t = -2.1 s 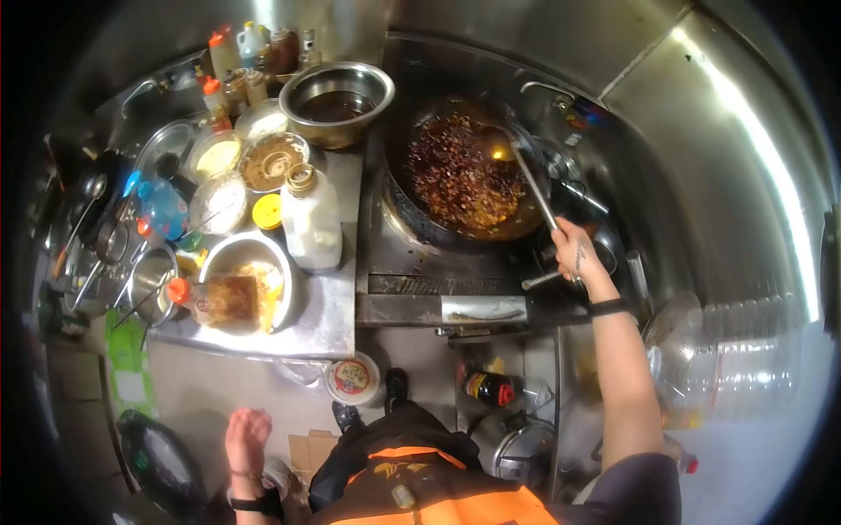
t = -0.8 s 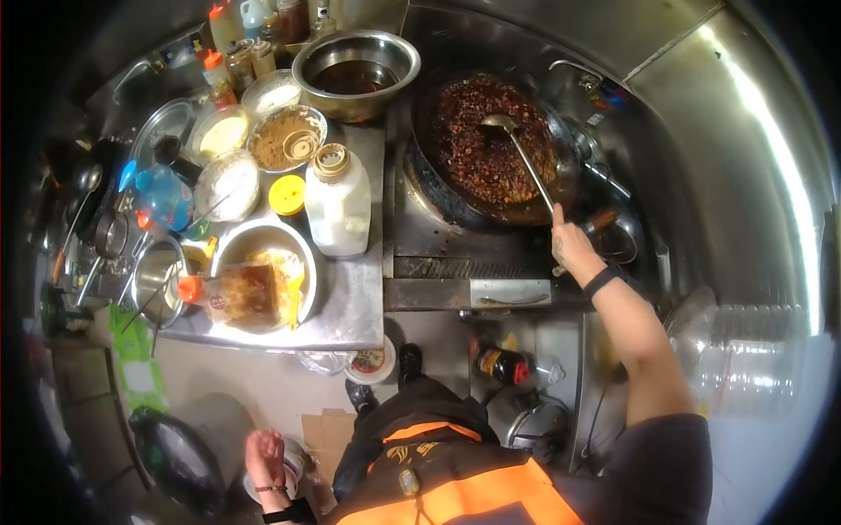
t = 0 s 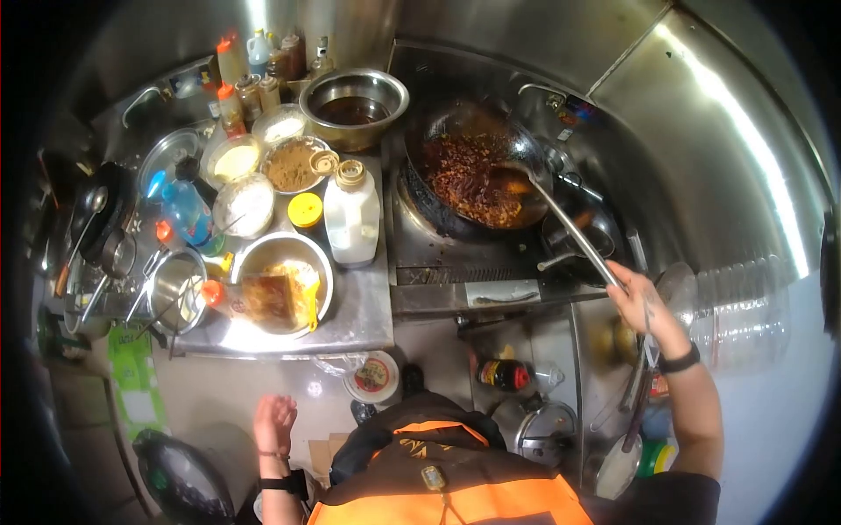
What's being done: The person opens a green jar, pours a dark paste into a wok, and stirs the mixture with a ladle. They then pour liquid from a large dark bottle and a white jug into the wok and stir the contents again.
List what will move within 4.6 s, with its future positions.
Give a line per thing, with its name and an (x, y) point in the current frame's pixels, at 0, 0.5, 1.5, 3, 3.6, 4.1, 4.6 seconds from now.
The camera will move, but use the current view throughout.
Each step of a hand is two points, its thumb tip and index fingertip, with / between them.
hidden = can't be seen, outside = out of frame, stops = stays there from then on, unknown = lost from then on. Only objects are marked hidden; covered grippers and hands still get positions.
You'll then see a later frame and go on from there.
long metal ladle: (565, 220) (503, 189) (541, 217) (529, 236) (507, 198) (531, 179) (543, 218)
left hand: (271, 398)/(276, 398) (264, 440)/(271, 441) (266, 410)/(274, 410) (278, 413)/(283, 413) (279, 425)/(283, 425) (270, 437)/(276, 436) (256, 411)/(264, 412)
right hand: (612, 289)/(608, 264) (532, 245)/(531, 224) (592, 272)/(586, 248) (557, 276)/(550, 271) (537, 258)/(536, 236) (544, 212)/(544, 206) (582, 273)/(578, 244)

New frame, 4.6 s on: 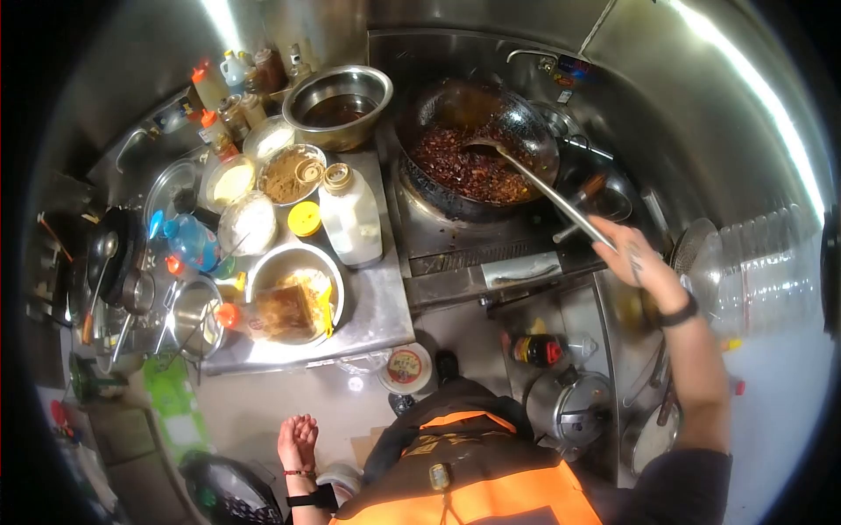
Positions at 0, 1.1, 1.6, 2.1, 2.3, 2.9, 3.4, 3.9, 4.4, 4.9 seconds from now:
long metal ladle: (545, 190) (535, 201) (548, 219) (518, 141) (541, 136) (555, 197) (515, 170) (544, 184) (572, 217) (506, 149)
left hand: (287, 422)/(294, 421) (310, 425)/(315, 423) (309, 404)/(314, 402) (311, 438)/(314, 436) (314, 438)/(318, 436) (302, 414)/(307, 413) (304, 434)/(311, 432) (307, 425)/(312, 422) (304, 401)/(310, 399) (304, 438)/(311, 437)
right hand: (595, 245)/(587, 213) (552, 241)/(552, 236) (608, 284)/(604, 251) (550, 175)/(543, 166) (564, 179)/(559, 166) (611, 250)/(604, 216) (556, 228)/(555, 200) (564, 234)/(562, 227) (634, 279)/(626, 246) (537, 191)/(534, 173)

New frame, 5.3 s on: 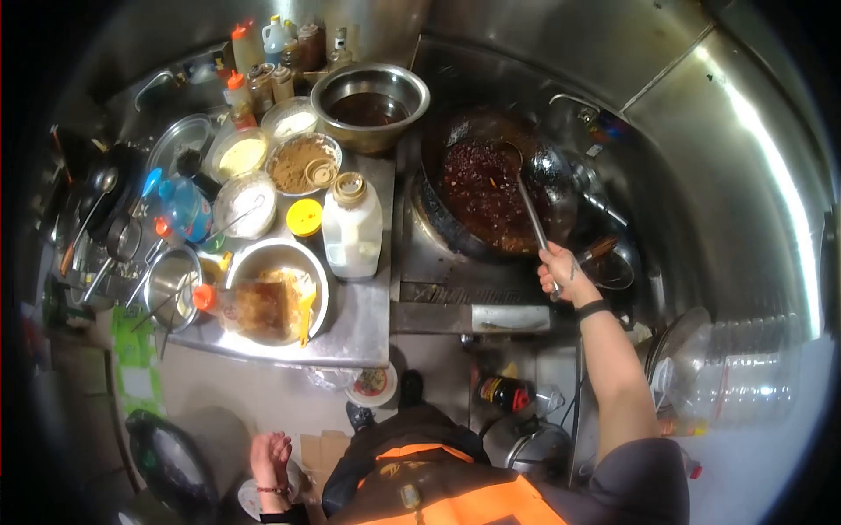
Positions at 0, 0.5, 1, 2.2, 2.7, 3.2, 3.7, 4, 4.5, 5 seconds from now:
long metal ladle: (530, 210) (562, 266) (526, 202) (518, 234) (522, 243) (522, 249) (522, 255) (522, 258) (522, 258) (570, 223)
blue plastic bottle: (183, 206) (183, 206) (183, 206) (134, 183) (190, 438) (228, 450) (249, 455) (258, 457) stops
left hand: (264, 435)/(270, 435) (259, 409)/(266, 410) (260, 445)/(265, 443) (94, 153)/(92, 146) (149, 455)/(143, 445) unknown
right hand: (541, 252)/(539, 247) (615, 348)/(612, 312) (554, 271)/(559, 242) (541, 293)/(546, 266) (547, 289)/(555, 262) unknown

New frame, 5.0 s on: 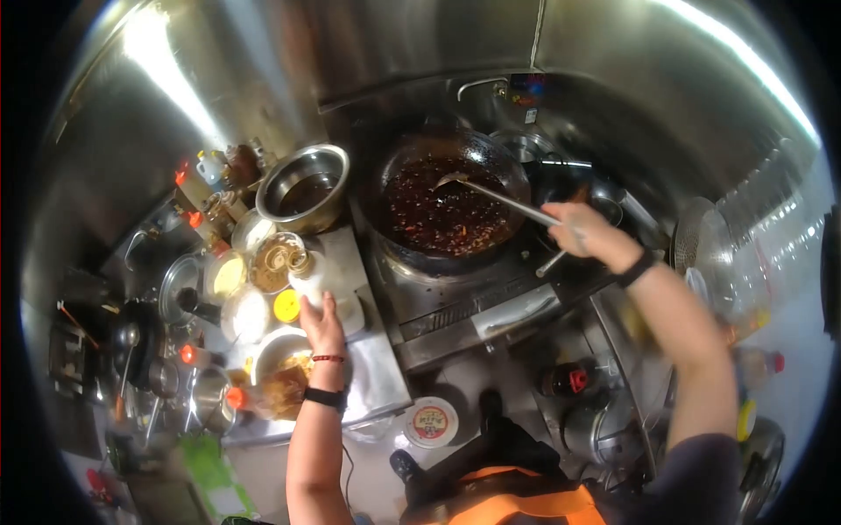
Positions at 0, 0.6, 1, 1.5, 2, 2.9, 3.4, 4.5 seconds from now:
long metal ladle: (503, 199) (498, 202) (534, 196) (518, 219) (463, 205) (482, 220) (480, 182) (468, 205)
white plastic jug: (322, 291) (367, 264) (375, 237) (325, 208) (319, 220) (352, 250) (322, 270) (321, 272)
left hand: (326, 293)/(315, 290) (398, 208)/(382, 206) (414, 199)/(403, 201) (398, 195)/(396, 190) (407, 195)/(393, 193) (341, 210)/(331, 220) (310, 271)/(298, 273) (346, 467)/(340, 459)
right hand: (552, 230)/(546, 217) (562, 231)/(549, 217) (590, 225)/(579, 213) (583, 253)/(568, 232) (516, 243)/(507, 230) (546, 258)/(534, 235) (535, 219)/(526, 201) (521, 245)/(514, 228)

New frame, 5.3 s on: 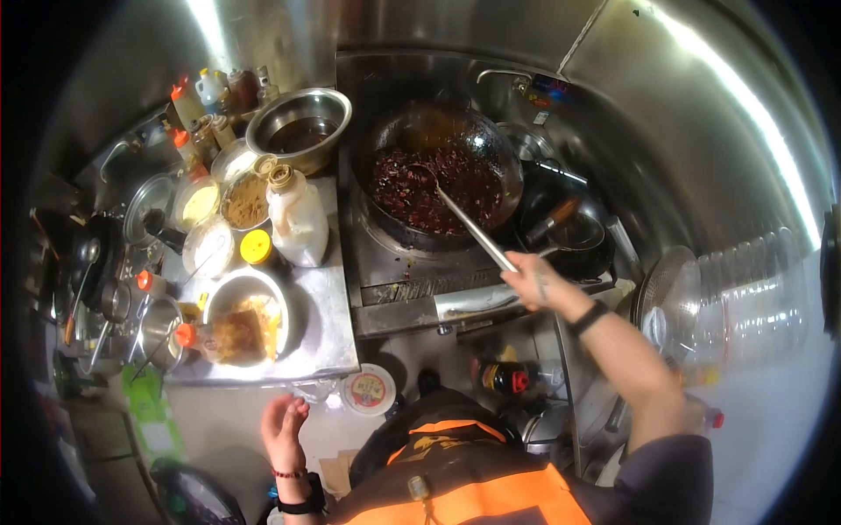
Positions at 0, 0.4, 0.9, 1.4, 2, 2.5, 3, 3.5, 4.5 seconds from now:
long metal ladle: (467, 223) (498, 238) (468, 159) (499, 228) (482, 212) (499, 150) (479, 227) (482, 214) (507, 237)
left hand: (290, 407)/(288, 398) (289, 400)/(288, 391) (281, 437)/(277, 430) (297, 416)/(294, 408) (299, 415)/(296, 408) (284, 437)/(280, 430) (289, 418)/(286, 409) (296, 419)/(293, 410) (301, 412)/(297, 404)
right hand: (507, 269)/(503, 263) (562, 300)/(554, 266) (518, 212)/(514, 188) (532, 266)/(530, 263) (539, 271)/(528, 241) (523, 196)/(523, 187) (533, 276)/(525, 266) (536, 277)/(530, 247) (552, 282)/(546, 272)

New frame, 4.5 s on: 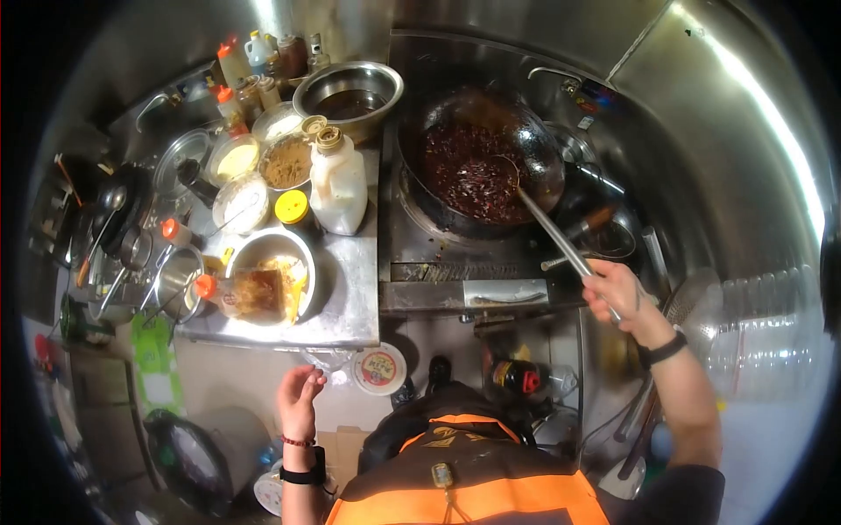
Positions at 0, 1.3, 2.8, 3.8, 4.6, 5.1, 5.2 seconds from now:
long metal ladle: (549, 228) (500, 194) (544, 222) (531, 154) (559, 217) (507, 171) (506, 158)
left hand: (315, 377)/(312, 369) (306, 392)/(305, 386) (308, 396)/(305, 390) (290, 424)/(286, 417) (306, 380)/(305, 374) (303, 395)/(300, 391) (305, 400)/(302, 396)
right hand: (588, 278)/(582, 268) (519, 238)/(519, 244) (568, 264)/(565, 263) (563, 199)/(561, 181) (620, 283)/(610, 247) (550, 238)/(547, 207) (550, 220)/(547, 191)

